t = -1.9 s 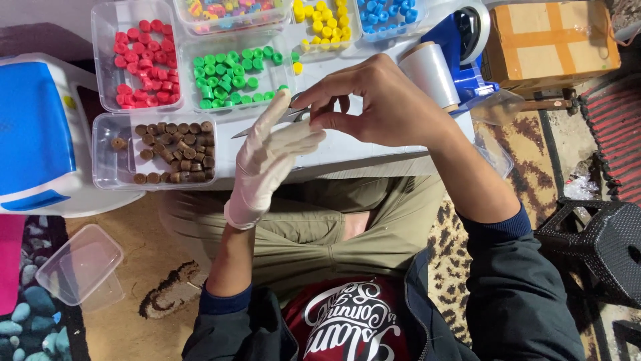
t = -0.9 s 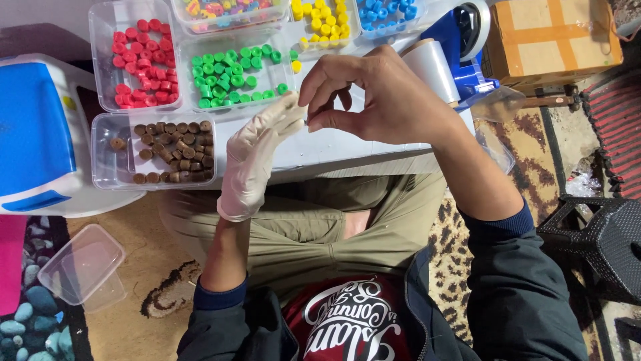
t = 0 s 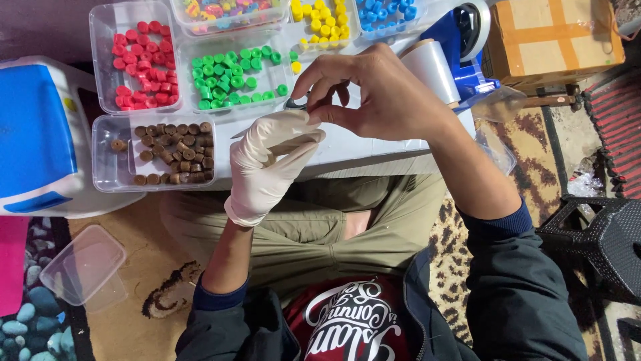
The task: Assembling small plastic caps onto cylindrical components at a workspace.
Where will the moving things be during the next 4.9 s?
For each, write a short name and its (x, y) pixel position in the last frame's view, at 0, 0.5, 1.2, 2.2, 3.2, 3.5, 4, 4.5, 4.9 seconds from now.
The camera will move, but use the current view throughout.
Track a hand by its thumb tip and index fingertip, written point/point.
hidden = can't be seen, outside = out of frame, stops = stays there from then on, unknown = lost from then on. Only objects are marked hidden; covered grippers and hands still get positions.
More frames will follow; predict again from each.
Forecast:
left hand: (316, 146)/(305, 125) (319, 144)/(317, 130) (323, 141)/(319, 122) (311, 140)/(309, 119) (309, 135)/(304, 115) (310, 129)/(307, 110) (307, 127)/(306, 107) (309, 131)/(308, 111) (304, 130)/(300, 106)
right hand: (313, 118)/(300, 97) (310, 115)/(305, 101) (309, 111)/(307, 100) (313, 102)/(313, 94) (377, 135)/(383, 127) (407, 91)/(410, 86) outside outside (384, 30)/(380, 17)

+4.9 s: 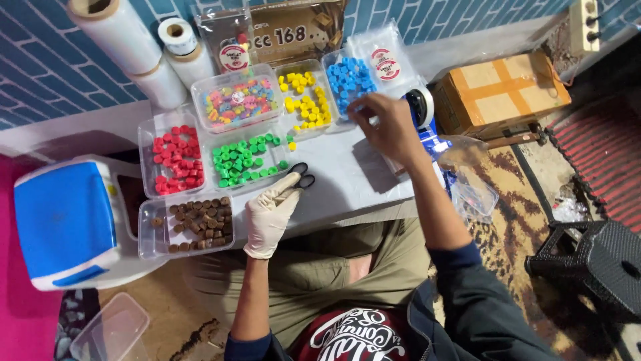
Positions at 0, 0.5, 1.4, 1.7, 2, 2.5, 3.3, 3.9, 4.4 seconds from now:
small blue plastic cap: hidden (337, 156) (332, 171) (325, 172) (326, 173) (328, 176) (323, 180) (327, 186) (321, 182)
left hand: (300, 193)/(296, 176) (305, 177)/(296, 155) (321, 173)/(320, 156) (326, 175)/(327, 160) (328, 178)/(327, 163) (329, 185)/(328, 167) (326, 193)/(293, 146) (328, 193)/(309, 152) (324, 187)/(301, 151)
right hand: (353, 117)/(349, 109) (336, 164)/(340, 157) (328, 175)/(331, 165) (325, 175)/(328, 169) (323, 174)/(331, 164) (321, 185)/(331, 152) (320, 190)/(332, 157) (325, 195)/(332, 161) (320, 182)/(319, 171)

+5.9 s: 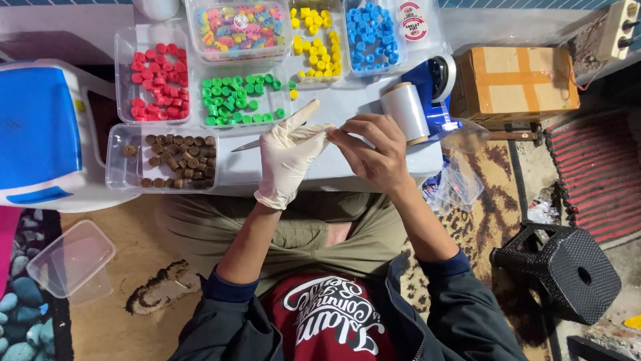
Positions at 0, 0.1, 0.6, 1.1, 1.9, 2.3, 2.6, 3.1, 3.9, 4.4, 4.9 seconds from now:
left hand: (327, 138)/(316, 104) (325, 139)/(317, 105) (326, 134)/(319, 111) (328, 128)/(320, 109) (331, 128)/(322, 107) (325, 127)/(322, 110) (335, 148)/(323, 114) (337, 140)/(327, 114) (335, 137)/(326, 112) (342, 139)/(332, 114) (330, 141)/(331, 128)
right hand: (334, 132)/(330, 135) (333, 131)/(331, 136) (339, 141)/(334, 138) (332, 141)/(330, 123) (337, 128)/(334, 131) (339, 128)/(340, 134) (337, 129)/(341, 132) (340, 128)/(340, 117) (341, 134)/(340, 134) (343, 134)/(344, 136) (343, 136)/(338, 141)

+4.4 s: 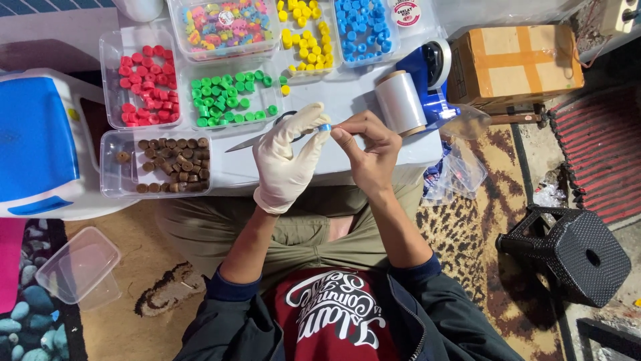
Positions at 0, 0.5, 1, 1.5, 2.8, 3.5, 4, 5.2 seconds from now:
small blue plastic cap: (324, 127) (323, 131) (331, 116) (308, 119) (314, 140) (325, 135) (324, 142) (318, 126)
left hand: (331, 132)/(318, 107) (318, 136)/(317, 122) (286, 130)/(286, 105) (311, 125)/(306, 113) (319, 151)/(314, 138) (324, 139)/(329, 134) (321, 141)/(326, 138) (321, 131)/(321, 121)
right hand: (332, 127)/(333, 129) (332, 129)/(327, 135) (336, 118)/(335, 122) (313, 128)/(308, 133) (313, 144)/(337, 128) (326, 142)/(332, 120) (320, 155)/(321, 130) (328, 121)/(326, 118)

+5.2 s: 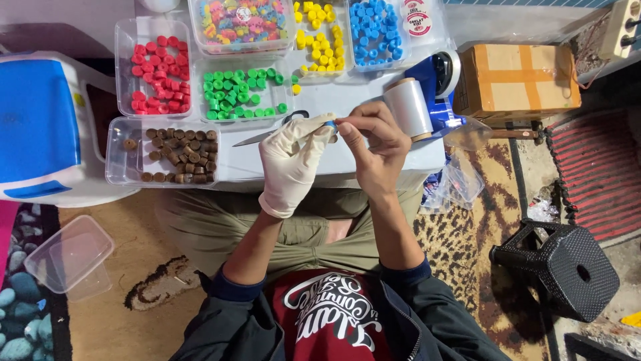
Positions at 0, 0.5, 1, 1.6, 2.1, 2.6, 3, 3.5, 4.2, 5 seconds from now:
small blue plastic cap: (330, 124) (329, 131) (330, 135) (326, 136) (328, 135) (321, 135) (320, 139) (317, 151) (314, 165) (315, 150)
left hand: (332, 130)/(333, 120) (327, 133)/(327, 127) (328, 138)/(327, 133) (329, 137)/(321, 131) (327, 141)/(324, 126) (323, 149)/(320, 136) (324, 153)/(321, 133) (322, 157)/(314, 143) (319, 169)/(311, 159) (318, 151)/(311, 142)
right hand: (339, 120)/(337, 118) (345, 125)/(341, 103) (339, 127)/(332, 133) (333, 137)/(330, 146) (337, 135)/(333, 143) (326, 137)/(325, 140) (328, 143)/(326, 145) (328, 145)/(325, 151) (327, 158)/(325, 167) (326, 146)/(323, 151)

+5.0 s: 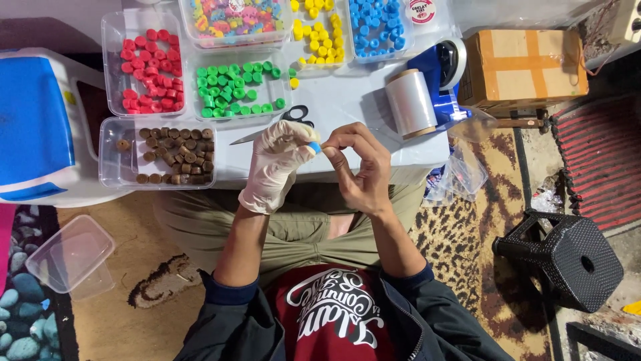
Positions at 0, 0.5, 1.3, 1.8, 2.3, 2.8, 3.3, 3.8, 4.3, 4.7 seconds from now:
small blue plastic cap: (314, 147) (316, 140) (309, 131) (301, 124) (286, 117) (282, 115) (278, 116) (282, 114) (289, 117) (289, 117)
black-handled scissors: (274, 126) (274, 126) (274, 126) (274, 126) (288, 122) (295, 133) (306, 139) (318, 153) (307, 150) (308, 147)
left hand: (318, 148)/(310, 138) (320, 153)/(313, 135) (316, 140)/(307, 122) (307, 129)/(299, 117) (284, 119)/(279, 105) (282, 118)/(277, 103) (277, 117)/(270, 102) (284, 117)/(274, 103) (290, 120)/(280, 109) (294, 122)/(283, 108)
right hand: (326, 144)/(323, 149) (324, 143)/(322, 145) (317, 135)/(316, 134) (319, 123)/(315, 116) (296, 142)/(294, 136) (314, 132)/(300, 125) (339, 155)/(322, 135) (327, 181)/(327, 157) (323, 178)/(323, 156) (327, 173)/(322, 151)

